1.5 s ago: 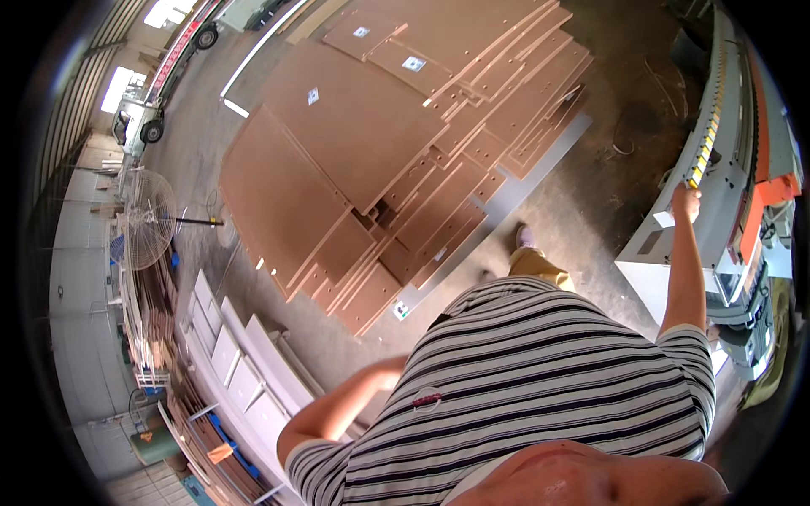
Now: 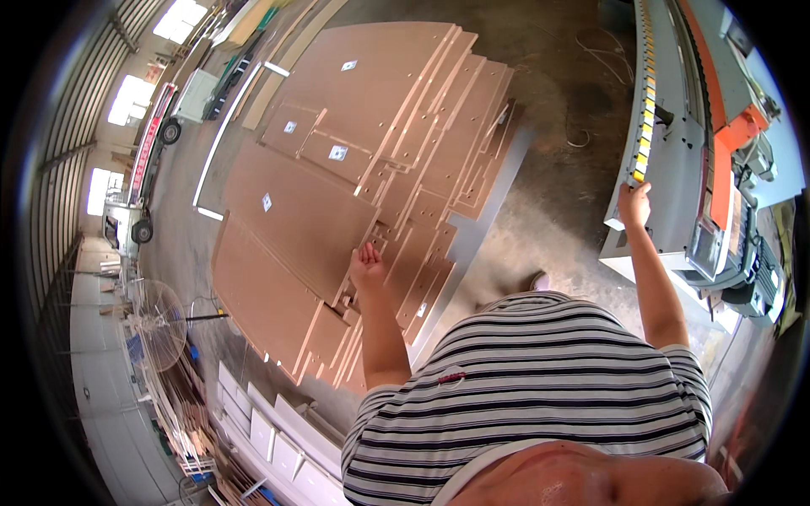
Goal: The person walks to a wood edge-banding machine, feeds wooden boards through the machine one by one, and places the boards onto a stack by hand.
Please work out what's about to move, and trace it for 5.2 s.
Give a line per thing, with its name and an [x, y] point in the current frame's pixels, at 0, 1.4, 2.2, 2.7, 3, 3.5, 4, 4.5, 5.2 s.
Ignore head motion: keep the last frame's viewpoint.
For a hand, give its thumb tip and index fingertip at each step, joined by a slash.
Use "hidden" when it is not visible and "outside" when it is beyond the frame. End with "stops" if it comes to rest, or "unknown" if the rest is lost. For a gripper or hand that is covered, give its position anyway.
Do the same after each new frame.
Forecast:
left hand: [352, 249]/[359, 245] [477, 255]/[475, 259] [488, 262]/[484, 262] [476, 270]/[473, 272] [474, 267]/[471, 269] [474, 265]/[472, 266] [484, 254]/[483, 256] [512, 195]/[513, 200] [548, 92]/[552, 103]
right hand: [626, 183]/[641, 188] [619, 190]/[635, 189] [636, 192]/[648, 192] [624, 188]/[640, 190] [625, 183]/[638, 188] [624, 186]/[639, 189] [628, 202]/[632, 202] [618, 253]/[609, 258] [612, 293]/[605, 297]

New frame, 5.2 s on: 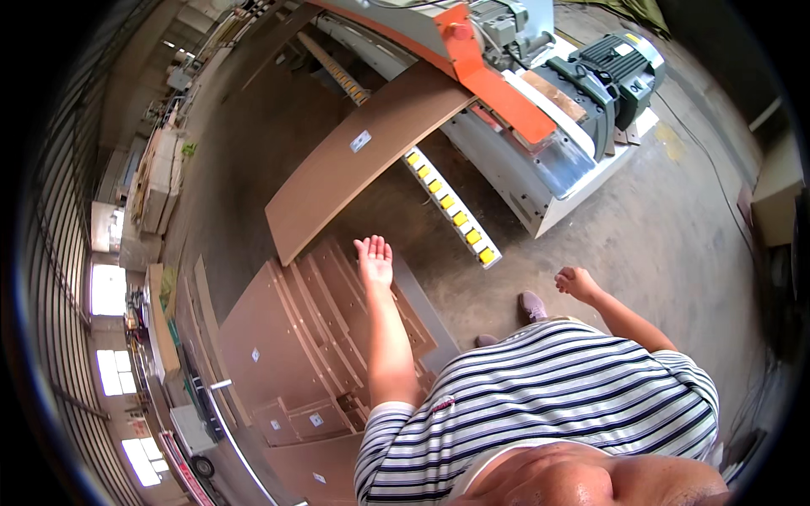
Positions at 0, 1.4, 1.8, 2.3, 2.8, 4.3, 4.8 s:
narrow brown wooden board: [358, 151] [341, 412] [332, 460] [336, 474] stops
left hand: [355, 243]/[368, 237] [367, 428]/[366, 420] [340, 477]/[344, 475] [357, 465]/[351, 478] [361, 427]/[344, 436] [471, 369]/[468, 359] [468, 360]/[466, 351]
right hand: [559, 276]/[559, 282] [415, 339]/[404, 330] [380, 430]/[386, 433] [438, 361]/[442, 364] [497, 308]/[499, 311] [542, 284]/[547, 287] [549, 285]/[556, 288]

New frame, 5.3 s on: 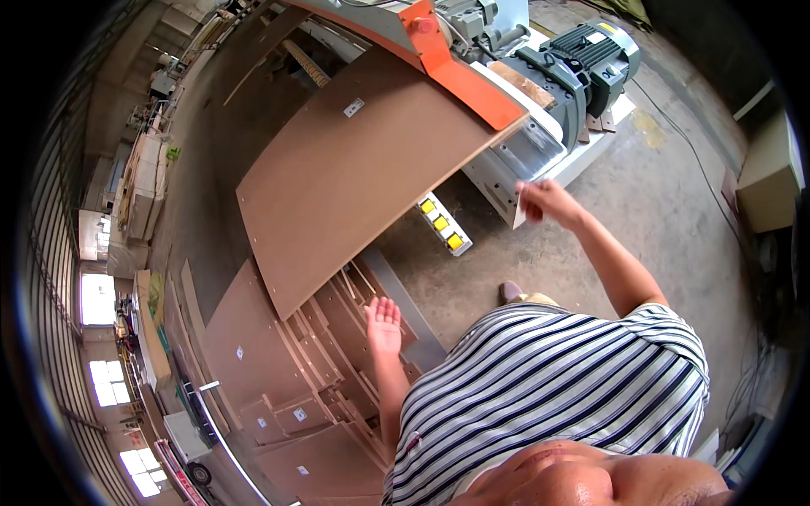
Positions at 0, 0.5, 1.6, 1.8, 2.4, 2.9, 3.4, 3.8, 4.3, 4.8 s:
wide brown drilled board: [361, 167] [384, 200] [291, 318] [270, 330] [248, 342] [243, 332] stops
wide brown drilled board: [266, 51] [266, 51] [266, 51] [266, 51] [266, 51] [266, 51] [266, 51] [266, 51] [266, 51] [368, 183]
left hand: [366, 309]/[378, 299] [364, 302]/[363, 293] [348, 338]/[347, 330] [336, 341]/[335, 336] [322, 343]/[328, 348] [315, 350]/[322, 344] [338, 344]/[347, 337] [378, 329]/[385, 329] [376, 300]/[384, 299] [356, 293]/[370, 285]
right hand: [520, 184]/[527, 211] [540, 128]/[549, 110] [406, 256]/[428, 254] [351, 284]/[367, 272] [299, 315]/[309, 308] [298, 309]/[300, 309] [435, 319]/[429, 316] [483, 286]/[487, 290] [500, 247]/[507, 260] [536, 140]/[539, 148]

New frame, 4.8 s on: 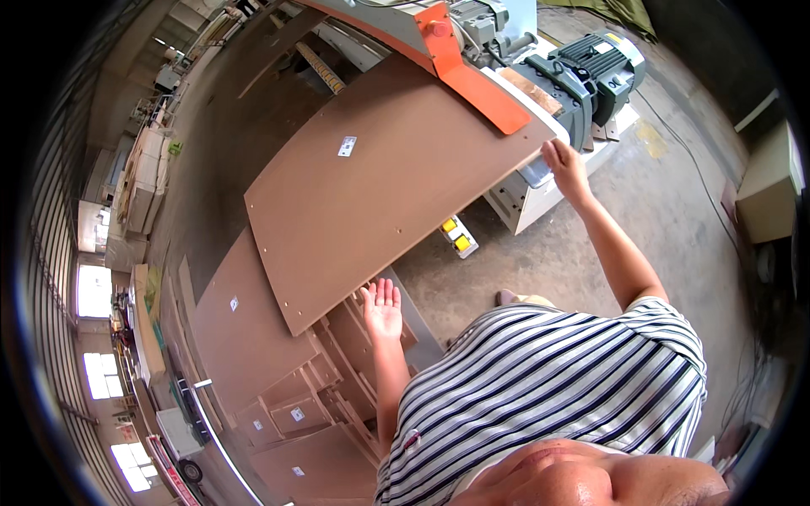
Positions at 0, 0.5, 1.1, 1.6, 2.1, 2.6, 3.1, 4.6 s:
wide brown drilled board: [380, 180] [389, 222] [342, 305] [266, 330] [243, 342] [248, 329] [266, 380] [266, 380]
medium brown drilled board: [278, 51] [278, 51] [278, 51] [278, 51] [278, 51] [278, 51] [278, 51] [403, 189]
left hand: [361, 291]/[374, 283] [379, 327]/[389, 317] [349, 377]/[356, 369] [300, 371]/[305, 373] [325, 342]/[299, 344] [314, 324]/[293, 320] [329, 314]/[308, 312] [366, 286]/[369, 277]
right hand: [546, 145]/[548, 154] [560, 147]/[565, 131] [523, 199]/[529, 193] [327, 276]/[331, 284] [348, 330]/[354, 328] [453, 298]/[457, 301] [522, 284]/[524, 286] [533, 133]/[549, 112]

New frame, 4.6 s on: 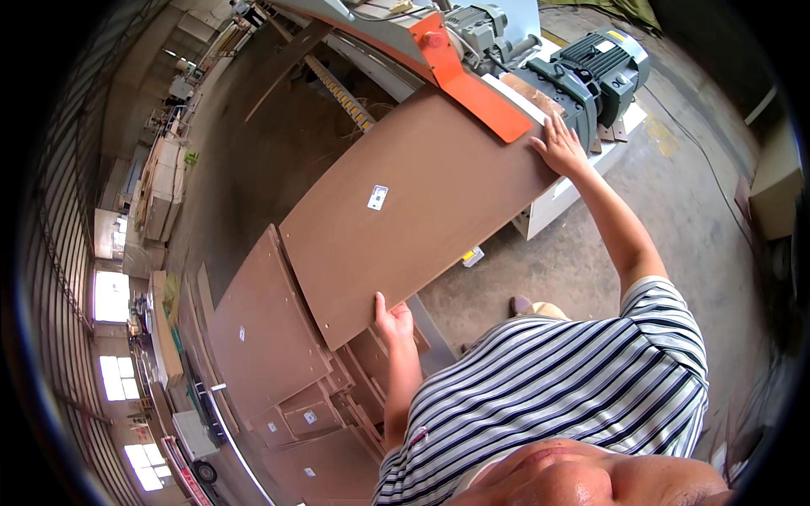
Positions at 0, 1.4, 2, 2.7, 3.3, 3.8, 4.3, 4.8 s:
medium brown drilled board: [405, 202] [253, 338] [244, 343] stops
medium brown drilled board: [286, 63] [286, 63] [286, 63] [286, 63] [286, 63] [286, 63] [386, 201] [389, 279]
left hand: [375, 295]/[378, 286] [308, 355]/[288, 369] [290, 344]/[289, 344] [374, 317]/[356, 309] [377, 287]/[384, 285] [346, 266]/[357, 260] [357, 278]/[357, 268] [376, 370]/[371, 357]
right hand: [534, 139]/[550, 116] [314, 313]/[322, 316] [452, 299]/[455, 302] [498, 295]/[498, 298] [516, 274]/[518, 277] [537, 268]/[539, 268] [564, 182]/[564, 199] [558, 196]/[571, 199]

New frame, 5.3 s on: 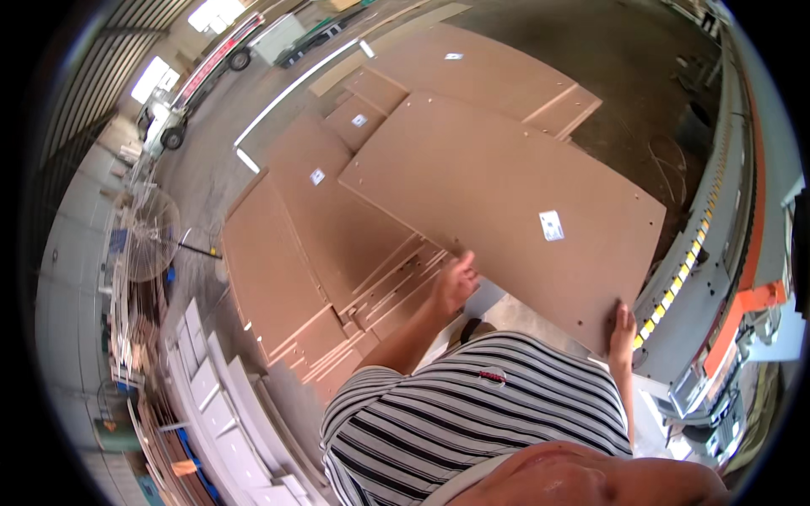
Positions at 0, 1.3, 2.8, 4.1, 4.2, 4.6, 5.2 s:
medium brown drilled board: [506, 202] [350, 162] [486, 56] [479, 68] stops
left hand: [470, 258]/[478, 256] [366, 244]/[339, 238] [518, 143]/[510, 121] [370, 196]/[354, 187] [371, 198]/[355, 189] [370, 196]/[359, 188] [379, 207]/[361, 197]
right hand: [625, 306]/[617, 305] [450, 198]/[450, 196] [551, 185]/[548, 189] [656, 310]/[663, 322] [658, 308]/[665, 321] [658, 304]/[666, 316] [649, 306]/[660, 315]

